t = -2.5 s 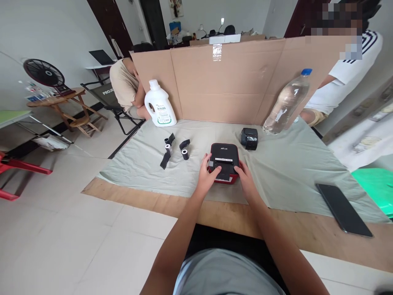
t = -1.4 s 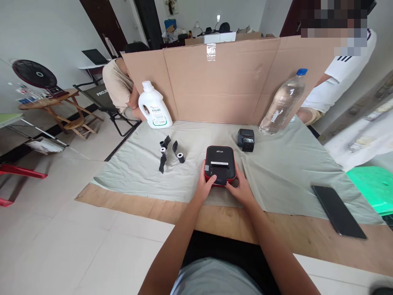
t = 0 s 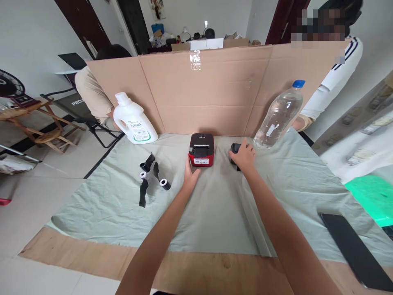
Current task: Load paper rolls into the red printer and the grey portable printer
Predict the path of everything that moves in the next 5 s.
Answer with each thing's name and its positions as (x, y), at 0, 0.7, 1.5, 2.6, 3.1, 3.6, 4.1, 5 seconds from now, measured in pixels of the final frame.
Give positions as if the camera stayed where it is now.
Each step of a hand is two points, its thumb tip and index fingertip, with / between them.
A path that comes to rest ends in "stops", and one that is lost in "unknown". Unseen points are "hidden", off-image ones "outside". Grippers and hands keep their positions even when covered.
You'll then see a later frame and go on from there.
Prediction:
grey portable printer: (236, 155) (226, 203) (224, 214) stops
left hand: (200, 168)/(190, 154) (208, 216)/(219, 198) (204, 221)/(213, 207) (203, 221)/(212, 206) (204, 223)/(215, 209) (204, 229)/(211, 206) (201, 226)/(212, 207) (203, 227)/(203, 199)
right hand: (227, 151)/(241, 140) (218, 216)/(238, 192) (214, 223)/(241, 203) (223, 226)/(249, 207) (225, 225)/(247, 205) (230, 223)/(246, 205) (227, 224)/(239, 208) (231, 224)/(237, 209)

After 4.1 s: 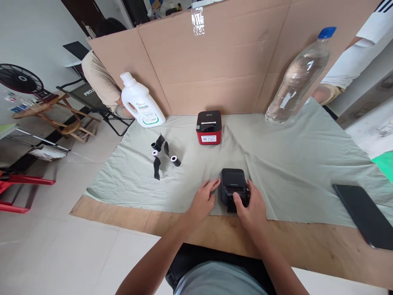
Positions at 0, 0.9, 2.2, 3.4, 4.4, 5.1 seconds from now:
black paper roll with long curled tail: hidden hidden hidden (233, 175) (161, 174) (155, 172)
left hand: (210, 194)/(221, 178) (212, 195)/(212, 171) (214, 196)/(216, 178) (230, 175)/(234, 176) (165, 177)/(162, 170) (156, 179)/(154, 168)
right hand: (235, 192)/(246, 179) (238, 191)/(245, 180) (243, 188)/(248, 179) (239, 190)/(242, 178) stops

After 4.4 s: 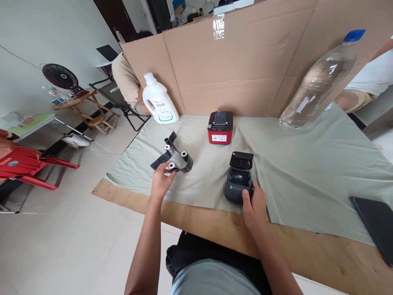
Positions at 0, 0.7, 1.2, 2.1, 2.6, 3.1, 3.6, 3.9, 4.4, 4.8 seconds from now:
grey portable printer: (239, 179) (238, 179) (238, 179) (237, 178) (237, 178) (237, 178) (239, 178) (237, 182) (235, 183) (250, 146)
black paper roll with white core: (185, 156) (185, 156) (184, 154) (241, 185) (237, 175) (237, 174) (239, 178) hidden hidden hidden
left hand: (175, 170)/(173, 163) (166, 171)/(165, 161) (182, 156)/(186, 151) (243, 193)/(237, 178) (235, 206)/(233, 190) (234, 215)/(239, 197) (233, 213)/(240, 207) (232, 212)/(240, 206) (233, 214)/(241, 207) (224, 211)/(228, 200)
right hand: (245, 190)/(250, 179) (245, 190)/(250, 179) (244, 189)/(249, 179) (248, 190)/(240, 180) (242, 174)/(234, 169) (243, 172)/(243, 169) (249, 166)/(250, 156) (244, 178)/(240, 169) (228, 185)/(240, 166) (243, 155)/(257, 139)

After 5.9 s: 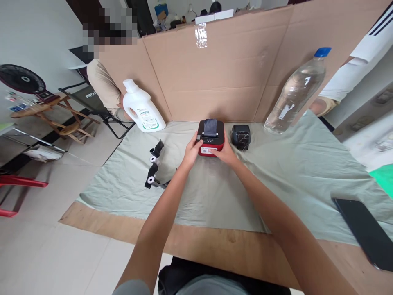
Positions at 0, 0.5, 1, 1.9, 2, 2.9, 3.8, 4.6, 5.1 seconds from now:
red printer with black lid: (211, 138) (226, 180) (226, 180) (226, 181) (225, 182) (222, 175) stops
black paper roll with white core: (154, 161) (154, 161) (154, 161) (154, 161) (154, 161) (154, 161) (154, 161) (151, 160) (224, 211)
wide black paper roll: hidden hidden hidden hidden (225, 178) (221, 177) (179, 150) (181, 153) (182, 155)
left hand: (202, 140)/(199, 130) (213, 201)/(206, 177) (213, 201)/(212, 193) (220, 197)/(218, 177) (220, 204)/(220, 186) (206, 206)/(207, 194) (205, 186)/(199, 191) unknown
right hand: (208, 149)/(221, 126) (223, 204)/(242, 172) (223, 204)/(247, 173) (241, 197)/(246, 169) (249, 177)/(243, 154) (225, 177)/(223, 177) (182, 154)/(182, 148) (157, 164)/(149, 160) (235, 216)/(229, 206)

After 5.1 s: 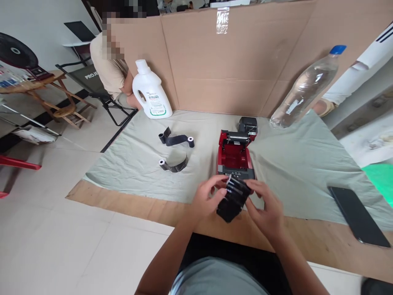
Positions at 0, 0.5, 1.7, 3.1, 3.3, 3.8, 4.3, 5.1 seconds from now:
red printer with black lid: (236, 157) (236, 157) (238, 160) (237, 164) (237, 164) (237, 165) (237, 165) (227, 113)
black paper roll with white core: (239, 188) (234, 161) (236, 169) hidden hidden hidden hidden hidden
left hand: (224, 186)/(226, 174) (235, 186)/(237, 174) (231, 189)/(239, 186) (223, 163)/(221, 153) (223, 162)/(220, 153) (223, 162)/(220, 154) (222, 166)/(220, 157) (219, 118)/(217, 110)
right hand: (249, 192)/(245, 183) (243, 159)/(235, 155) (253, 142)/(252, 139) (247, 163)/(252, 149) (248, 163)/(249, 152) (248, 164)/(249, 152) (250, 173)/(250, 158) (228, 126)/(233, 110)

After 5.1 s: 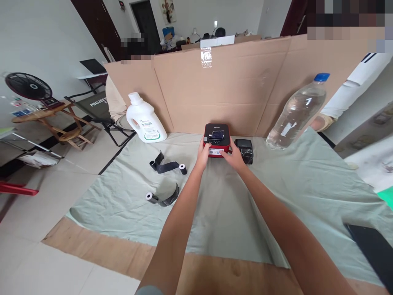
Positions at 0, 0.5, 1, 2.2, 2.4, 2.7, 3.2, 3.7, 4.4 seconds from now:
grey portable printer: (244, 150) (244, 150) (239, 156) (234, 219) (235, 218) (235, 218) (234, 219) (236, 212) (237, 219)
black paper roll with white core: hidden hidden hidden hidden hidden hidden hidden (236, 209) (234, 192)
left hand: (210, 144)/(208, 135) (208, 148)/(204, 141) (216, 180)/(216, 167) (213, 220)/(224, 208) (212, 221)/(224, 208) (212, 221)/(224, 208) (216, 216)/(224, 204) (216, 219)/(225, 205) (217, 220)/(225, 205)
right hand: (220, 152)/(225, 135) (225, 149)/(230, 134) (233, 159)/(248, 145) (231, 224)/(248, 201) (236, 226)/(247, 204) (238, 224)/(245, 203) (246, 222)/(246, 204) (245, 195)/(242, 187) (235, 197)/(238, 196)

